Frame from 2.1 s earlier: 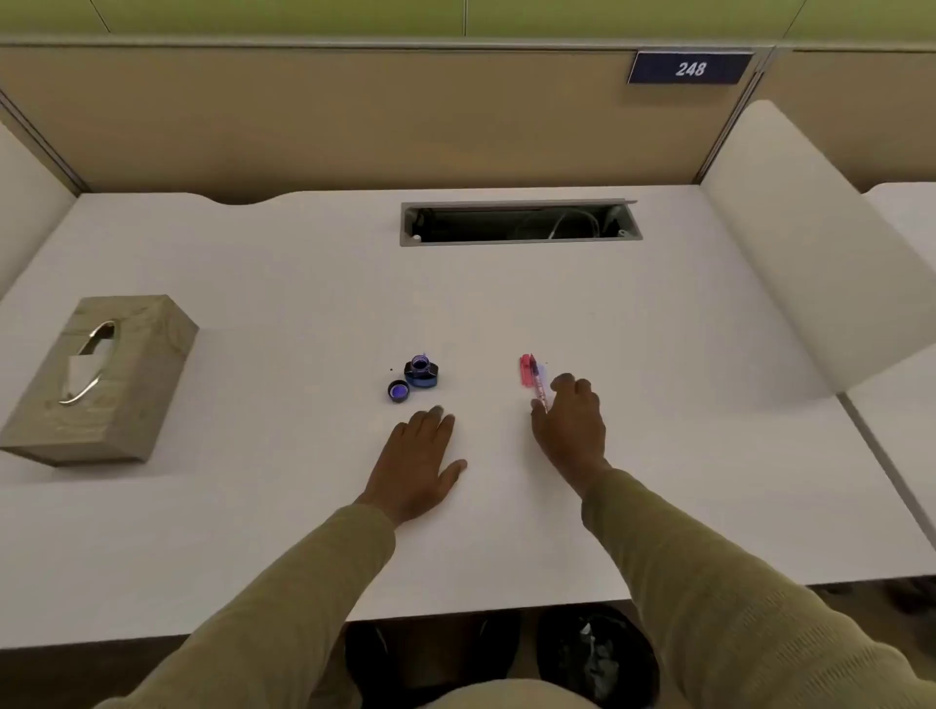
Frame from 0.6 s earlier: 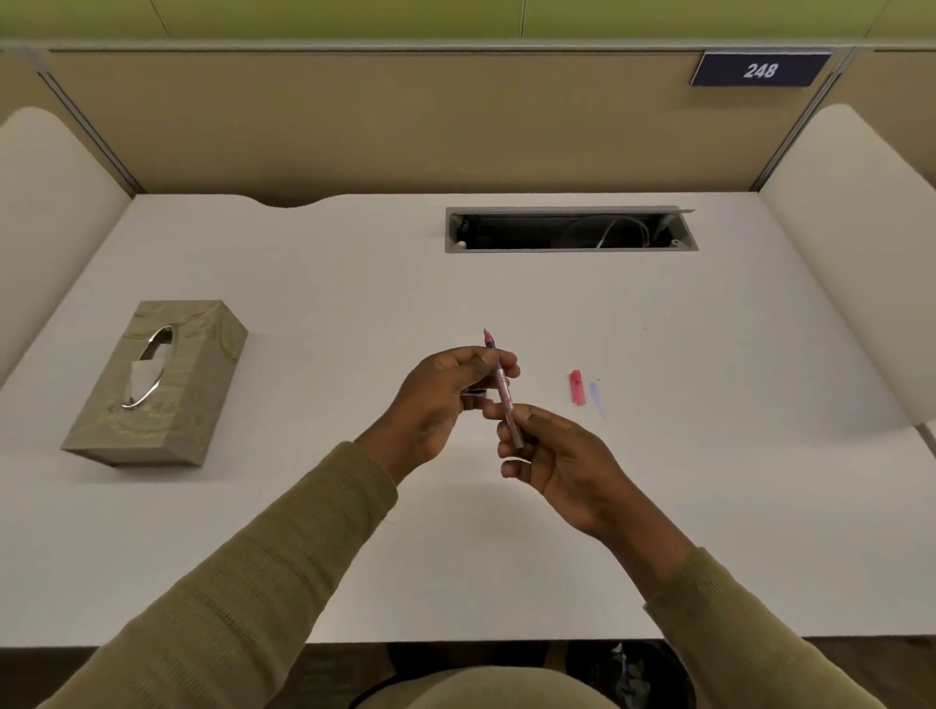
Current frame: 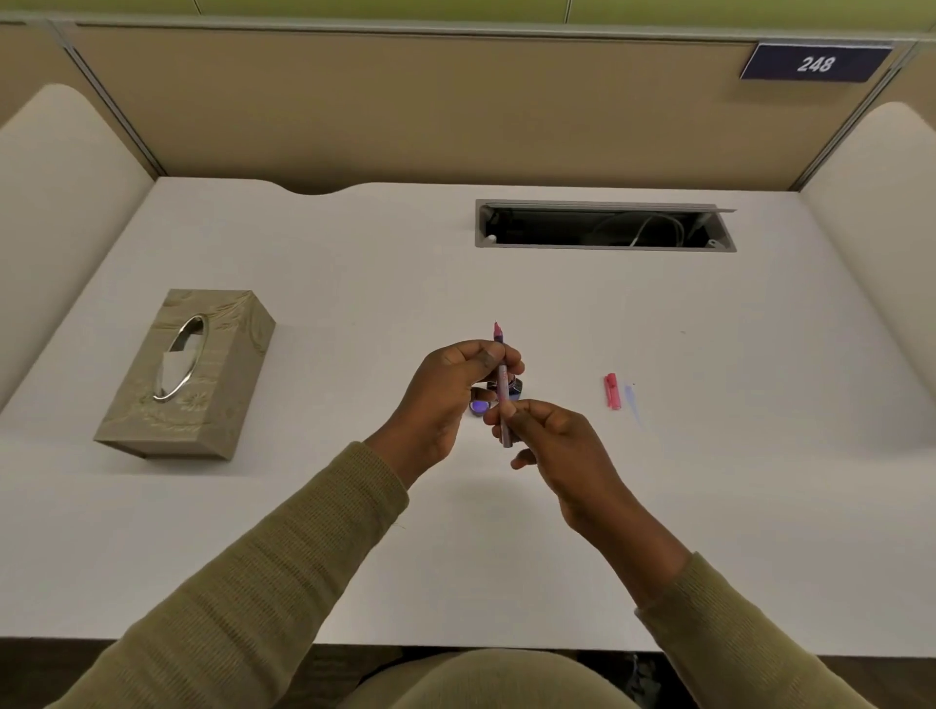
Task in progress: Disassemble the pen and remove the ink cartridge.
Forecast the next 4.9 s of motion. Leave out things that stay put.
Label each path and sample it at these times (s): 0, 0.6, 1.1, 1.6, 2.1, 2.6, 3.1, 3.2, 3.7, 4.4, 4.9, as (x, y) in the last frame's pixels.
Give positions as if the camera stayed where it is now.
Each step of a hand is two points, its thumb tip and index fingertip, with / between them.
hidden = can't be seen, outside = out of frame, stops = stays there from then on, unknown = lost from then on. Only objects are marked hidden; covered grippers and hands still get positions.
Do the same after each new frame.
pen nib section with ink cartridge: (500, 361) (510, 363) (516, 363) (522, 367) (531, 367) (538, 369) (539, 374) (538, 374) (527, 372) (506, 377) (523, 401)
pale pink pen barrel: (505, 418) (514, 421) (525, 425) (531, 429) (541, 431) (548, 434) (552, 443) (551, 443) (545, 453) (568, 423) (633, 417)
left hand: (493, 349)/(518, 360) (502, 349)/(525, 361) (508, 348)/(536, 360) (515, 354)/(541, 366) (524, 352)/(550, 361) (530, 354)/(556, 363) (531, 357)/(556, 367) (530, 356)/(556, 367) (517, 350)/(545, 360) (494, 351)/(517, 354) (516, 374)/(537, 380)
right hand: (507, 401)/(486, 416) (522, 396)/(479, 414) (518, 399)/(500, 404) (533, 401)/(504, 407) (537, 408)/(513, 407) (546, 406)/(517, 407) (538, 418)/(526, 412) (544, 413)/(524, 407) (537, 428)/(522, 431) (569, 429)/(567, 428) (635, 424)/(638, 426)

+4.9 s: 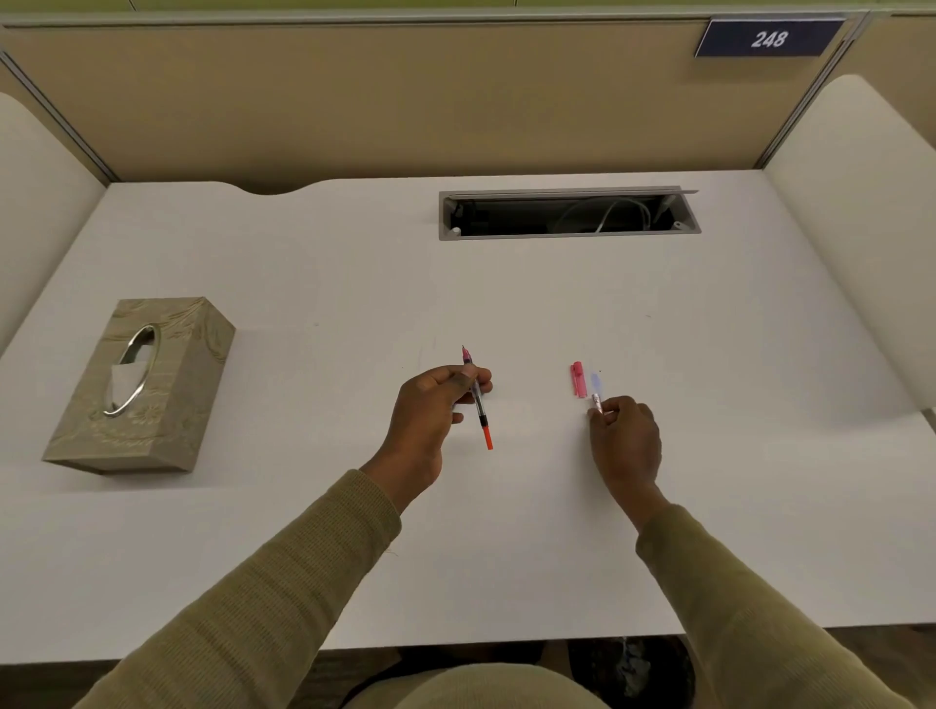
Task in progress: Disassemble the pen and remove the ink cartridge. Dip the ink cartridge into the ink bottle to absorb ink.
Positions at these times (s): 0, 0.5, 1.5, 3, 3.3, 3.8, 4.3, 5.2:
pen nib section with ink cartridge: (477, 396) (481, 402) (484, 389) (481, 345) (479, 347) (476, 351) (474, 352) (471, 357)
pale pink pen barrel: (597, 405) (599, 407) (601, 398) (575, 415) stops
left hand: (469, 369)/(490, 374) (473, 373)/(494, 379) (476, 362)/(496, 367) (472, 355)/(476, 349) (473, 362)/(475, 357) (472, 365)/(477, 357) (470, 364)/(474, 358) (468, 370)/(469, 364)
right hand: (600, 411)/(604, 413) (588, 398)/(603, 395) (599, 405)/(618, 396) (504, 319)/(498, 323) (496, 318)/(490, 321) (490, 321)/(483, 324) (488, 324)/(480, 324) (484, 331)/(482, 329)

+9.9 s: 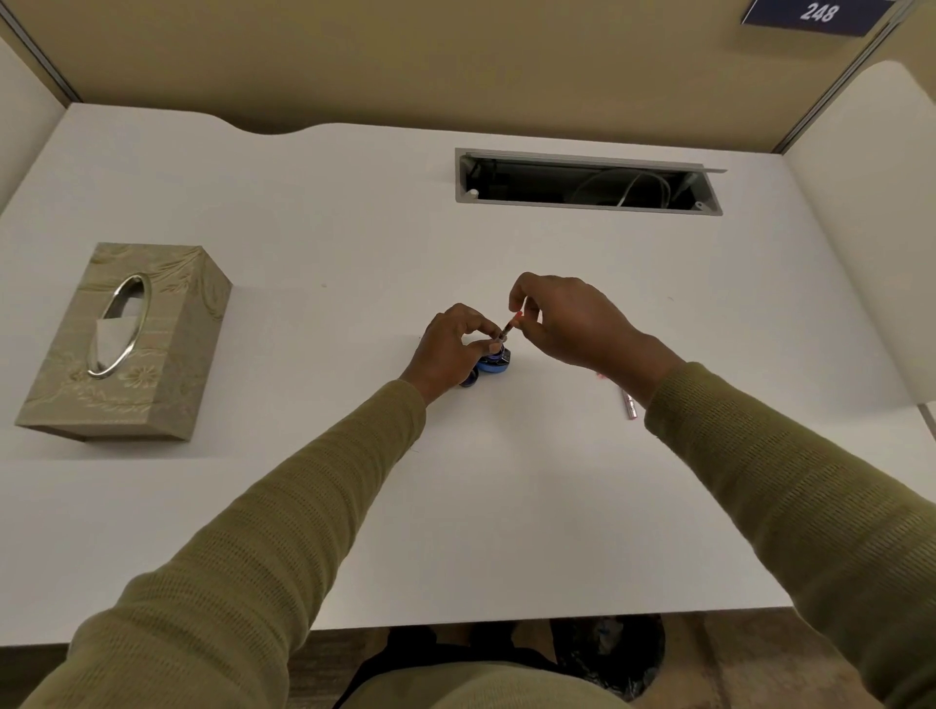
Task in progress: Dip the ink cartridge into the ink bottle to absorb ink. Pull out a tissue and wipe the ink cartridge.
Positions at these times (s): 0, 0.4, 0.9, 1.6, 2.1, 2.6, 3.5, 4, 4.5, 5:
pen nib section with ink cartridge: (505, 332) (503, 334) (503, 336) (503, 337) (511, 339) (524, 339) (528, 347) (512, 345) (501, 349) (504, 347)
white tissue: (114, 339) (114, 339) (114, 339) (114, 339) (114, 339) (114, 339) (114, 339) (114, 339) (91, 330) (77, 328)
left hand: (500, 345)/(501, 337) (500, 346)/(501, 337) (498, 348)/(501, 340) (498, 348)/(501, 341) (506, 343)/(514, 334) (505, 325)/(515, 307) (382, 325)/(381, 314) (97, 311)/(114, 309) (109, 333)/(109, 322) (99, 318)/(94, 306)
right hand: (520, 317)/(518, 308) (513, 317)/(519, 309) (512, 322)/(517, 307) (519, 320)/(525, 318) (528, 333)/(529, 333) (549, 338)/(546, 342) (552, 351)/(546, 358) (533, 352)/(527, 355) (519, 355)/(515, 357) (522, 352)/(518, 355)

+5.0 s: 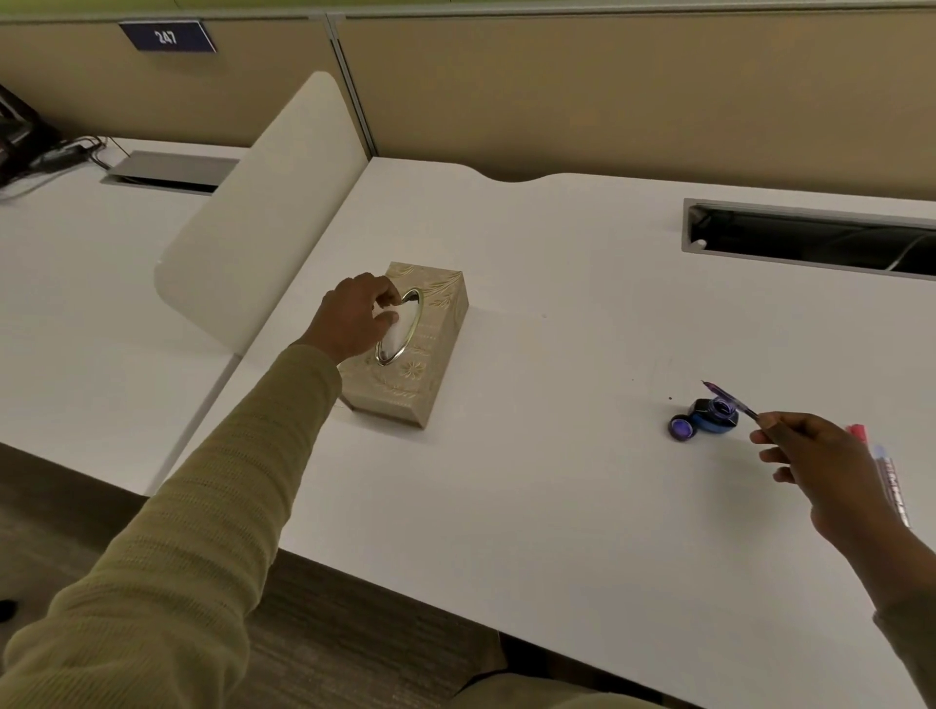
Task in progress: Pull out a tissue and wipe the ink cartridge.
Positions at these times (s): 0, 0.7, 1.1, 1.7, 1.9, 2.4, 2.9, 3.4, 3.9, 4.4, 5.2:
pen nib section with ink cartridge: (741, 408) (746, 407) (747, 408) (747, 409) (748, 408) (748, 409) (747, 406) (735, 421) (778, 440) (791, 419) (785, 442)
white tissue: (396, 326) (405, 323) (408, 319) (398, 310) (403, 287) (431, 270) (585, 371) (725, 392) (786, 394) (726, 364) (799, 392)
left hand: (395, 320)/(395, 310) (417, 320)/(412, 305) (400, 309)/(402, 301) (377, 284)/(383, 281) (360, 260)/(366, 254) (397, 282)/(405, 267) (542, 361)/(559, 352) (690, 387)/(693, 359) (746, 387)/(758, 385) (683, 348)/(690, 353) (769, 404)/(767, 406)
right hand: (766, 418)/(758, 419) (771, 418)/(762, 420) (774, 420)/(763, 421) (774, 420)/(765, 422) (774, 421)/(764, 421) (774, 421)/(763, 422) (768, 425)/(756, 423) (762, 443)/(744, 440) (785, 446)/(772, 447) (817, 448)/(799, 448) (798, 449)/(778, 452)

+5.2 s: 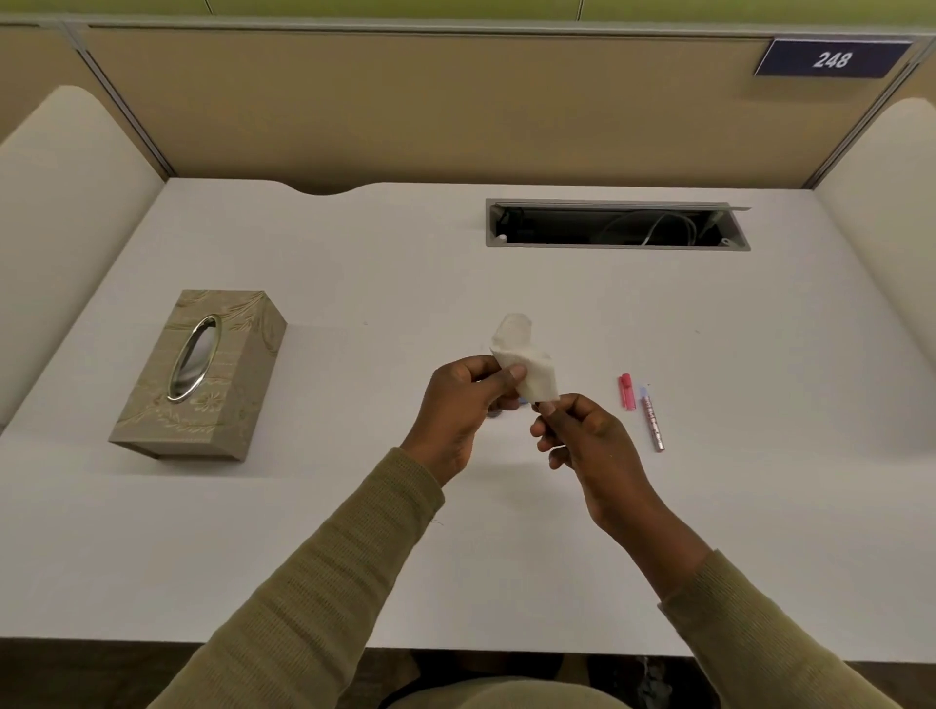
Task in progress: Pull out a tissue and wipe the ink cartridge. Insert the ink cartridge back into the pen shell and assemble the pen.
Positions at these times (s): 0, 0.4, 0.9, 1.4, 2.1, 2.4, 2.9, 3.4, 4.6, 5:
pen nib section with ink cartridge: (537, 402) (524, 395) (525, 393) (530, 388) (562, 378) (580, 384) (598, 398) (607, 400) (610, 347) (596, 354)
pale pink pen barrel: (652, 424) (652, 424) (652, 424) (652, 424) (652, 424) (652, 424) (652, 424) (652, 424) (632, 431) (608, 405)
white tissue: (522, 358) (503, 349) (509, 347) (513, 342) (494, 342) (526, 388) (560, 437) (576, 405) (573, 349) (556, 354)
left hand: (518, 372)/(522, 374) (496, 359)/(500, 368) (502, 357)/(505, 363) (502, 351)/(507, 359) (477, 340)/(489, 326) (512, 378)/(533, 386) (573, 394)/(563, 429) (602, 379)/(604, 388) (601, 325)/(600, 333) (588, 332)/(588, 336)
right hand: (546, 405)/(534, 411) (545, 405)/(526, 412) (538, 404)/(530, 409) (544, 401)/(534, 406) (579, 407)/(559, 411) (591, 415)/(571, 417) (609, 430)/(589, 431) (623, 427)/(601, 433) (642, 452)/(645, 445) (617, 422)/(618, 416)

